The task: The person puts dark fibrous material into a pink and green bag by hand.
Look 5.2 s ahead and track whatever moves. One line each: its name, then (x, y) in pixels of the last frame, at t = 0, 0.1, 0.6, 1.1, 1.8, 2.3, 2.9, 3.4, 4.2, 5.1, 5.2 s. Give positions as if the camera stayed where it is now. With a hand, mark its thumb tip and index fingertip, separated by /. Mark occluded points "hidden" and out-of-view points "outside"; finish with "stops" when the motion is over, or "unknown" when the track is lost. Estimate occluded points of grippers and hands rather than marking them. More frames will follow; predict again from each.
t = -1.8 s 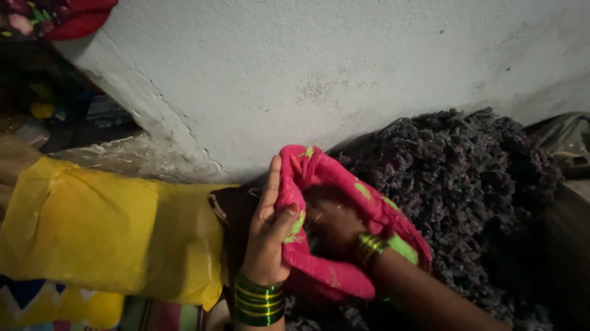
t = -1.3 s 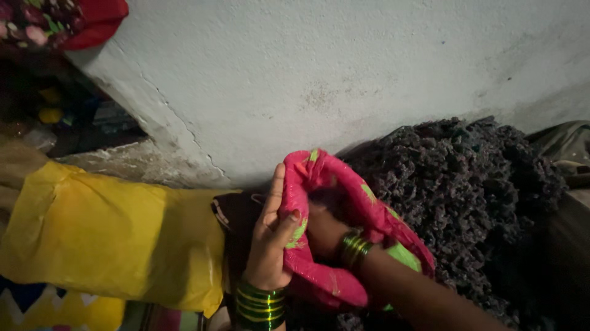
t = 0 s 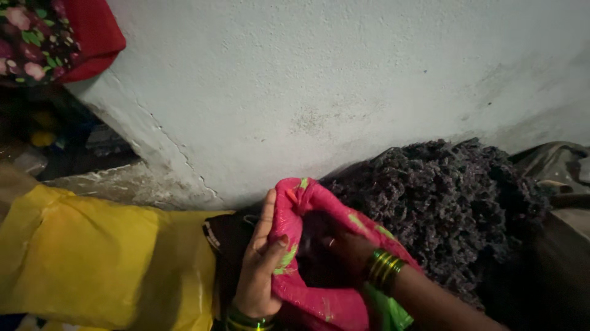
pink and green cloth bag: (332, 259) (334, 254) (340, 251) (338, 254) (340, 248) (338, 250) (330, 249) stops
handful of dark fibre: hidden hidden hidden hidden (466, 289) (469, 276) (316, 257) hidden hidden hidden hidden
right hand: (323, 256)/(318, 248) (326, 255)/(317, 246) (298, 277)/(287, 268) (301, 278)/(290, 255) (463, 291)/(477, 267) (478, 277)/(479, 260) (308, 267)/(297, 252) (294, 271)/(288, 244) (286, 262)/(289, 239) (303, 288)/(292, 267) (306, 298)/(294, 279)

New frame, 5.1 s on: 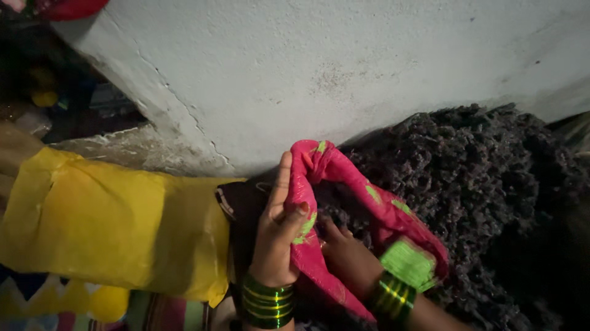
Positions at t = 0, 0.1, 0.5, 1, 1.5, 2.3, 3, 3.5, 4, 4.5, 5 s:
handful of dark fibre: hidden hidden hidden hidden hidden (510, 216) (338, 189) hidden hidden hidden hidden
left hand: (306, 207)/(289, 157) (308, 208)/(291, 158) (309, 208)/(293, 158) (308, 208)/(292, 158) (306, 205)/(292, 157) (310, 206)/(296, 156) (304, 208)/(293, 159) (304, 209)/(291, 161) (312, 214)/(294, 163) (313, 217)/(295, 163) (316, 217)/(298, 166)
right hand: (317, 263)/(305, 241) (320, 272)/(307, 253) (320, 253)/(312, 219) (307, 242)/(303, 208) (434, 227)/(435, 212) (506, 227)/(521, 216) (324, 204)/(332, 180) (317, 248)/(308, 210) (289, 227)/(289, 209) (306, 224)/(303, 208) (341, 278)/(330, 248)

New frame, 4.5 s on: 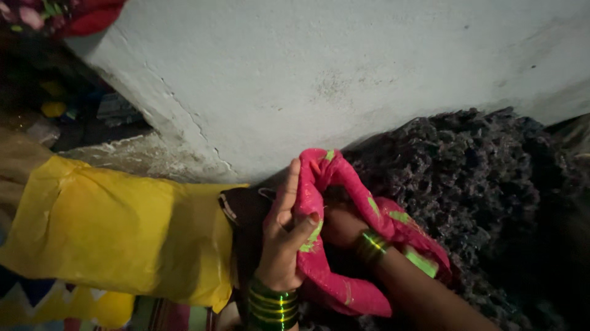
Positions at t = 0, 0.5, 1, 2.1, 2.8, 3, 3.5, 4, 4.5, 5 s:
handful of dark fibre: hidden hidden (466, 220) (349, 232) hidden hidden hidden hidden hidden hidden
left hand: (317, 217)/(298, 164) (320, 217)/(302, 166) (322, 212)/(303, 161) (330, 219)/(310, 166) (323, 216)/(304, 161) stops
right hand: (309, 224)/(305, 209) (343, 279)/(332, 248) (458, 238)/(454, 221) (350, 276)/(334, 246) (336, 209)/(340, 186) (328, 253)/(321, 232) (317, 263)/(306, 242) (305, 231)/(304, 219) (312, 212)/(312, 189) (313, 232)/(307, 212)

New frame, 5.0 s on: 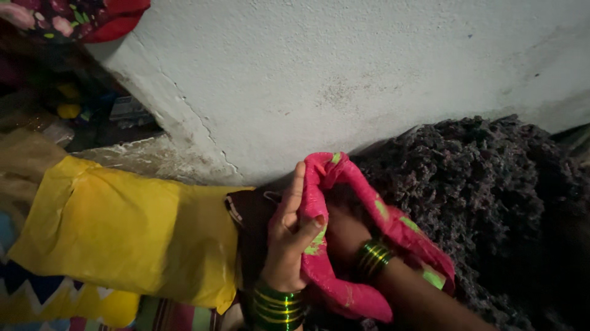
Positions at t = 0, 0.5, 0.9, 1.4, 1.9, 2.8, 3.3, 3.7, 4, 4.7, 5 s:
handful of dark fibre: hidden hidden (483, 249) (451, 245) (464, 243) (345, 244) hidden hidden hidden hidden hidden
right hand: (313, 237)/(308, 217) (332, 236)/(323, 220) (472, 243)/(469, 225) (434, 257)/(429, 247) (454, 251)/(461, 220) (340, 290)/(326, 274) (315, 236)/(318, 197) (322, 250)/(316, 214) (337, 299)/(316, 265) (320, 258)/(310, 240) (414, 236)/(412, 219)

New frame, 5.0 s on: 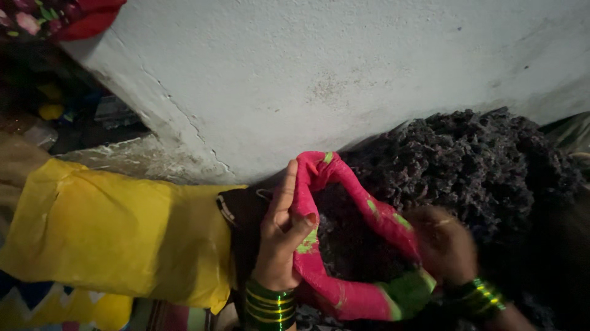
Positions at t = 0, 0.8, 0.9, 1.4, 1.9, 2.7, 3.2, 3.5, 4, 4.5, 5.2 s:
pink and green cloth bag: (354, 239) (356, 242) (353, 242) (357, 242) (348, 239) (350, 232) (346, 239) (342, 236) (345, 240) (348, 240) (332, 235)
handful of dark fibre: hidden (475, 228) (477, 227) (339, 251) hidden hidden hidden hidden hidden hidden hidden
left hand: (314, 220)/(296, 167) (315, 221)/(298, 167) (317, 220)/(299, 166) (313, 216)/(290, 168) (311, 215)/(289, 169) (335, 227)/(322, 173) (312, 217)/(296, 167) (326, 234)/(313, 171) (317, 220)/(296, 165) (316, 222)/(292, 165) (387, 248)/(372, 190)
right hand: (411, 232)/(409, 214) (468, 238)/(477, 220) (476, 234)/(482, 215) (318, 252)/(304, 228) (322, 251)/(305, 236) (325, 205)/(315, 189) (341, 216)/(331, 201) (315, 245)/(301, 235) (370, 251)/(365, 245) (319, 255)/(305, 245) (371, 219)/(375, 192)

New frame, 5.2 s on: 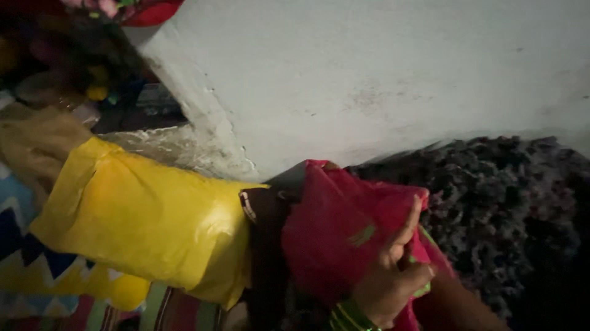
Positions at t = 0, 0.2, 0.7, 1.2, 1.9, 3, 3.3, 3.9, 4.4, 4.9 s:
pink and green cloth bag: (364, 244) (357, 234) (356, 234) (357, 231) (359, 231) (372, 239) (370, 236) (370, 234) (376, 239) (372, 241)
left hand: (430, 268)/(415, 203) (423, 253)/(401, 189) (422, 253)/(398, 187) (430, 260)/(411, 196) (438, 261)/(418, 198) (423, 251)/(402, 191) (407, 247)/(387, 188) (384, 247)/(364, 186) (332, 232)/(319, 159) (356, 250)/(340, 184)
right hand: (405, 233)/(413, 205) (406, 232)/(415, 206) (402, 223)/(408, 218) (399, 215)/(405, 231) (408, 224)/(410, 268) (420, 218)/(435, 243) (416, 218)/(432, 237) (386, 218)/(401, 224) (354, 216)/(362, 215) (317, 201)/(321, 196)

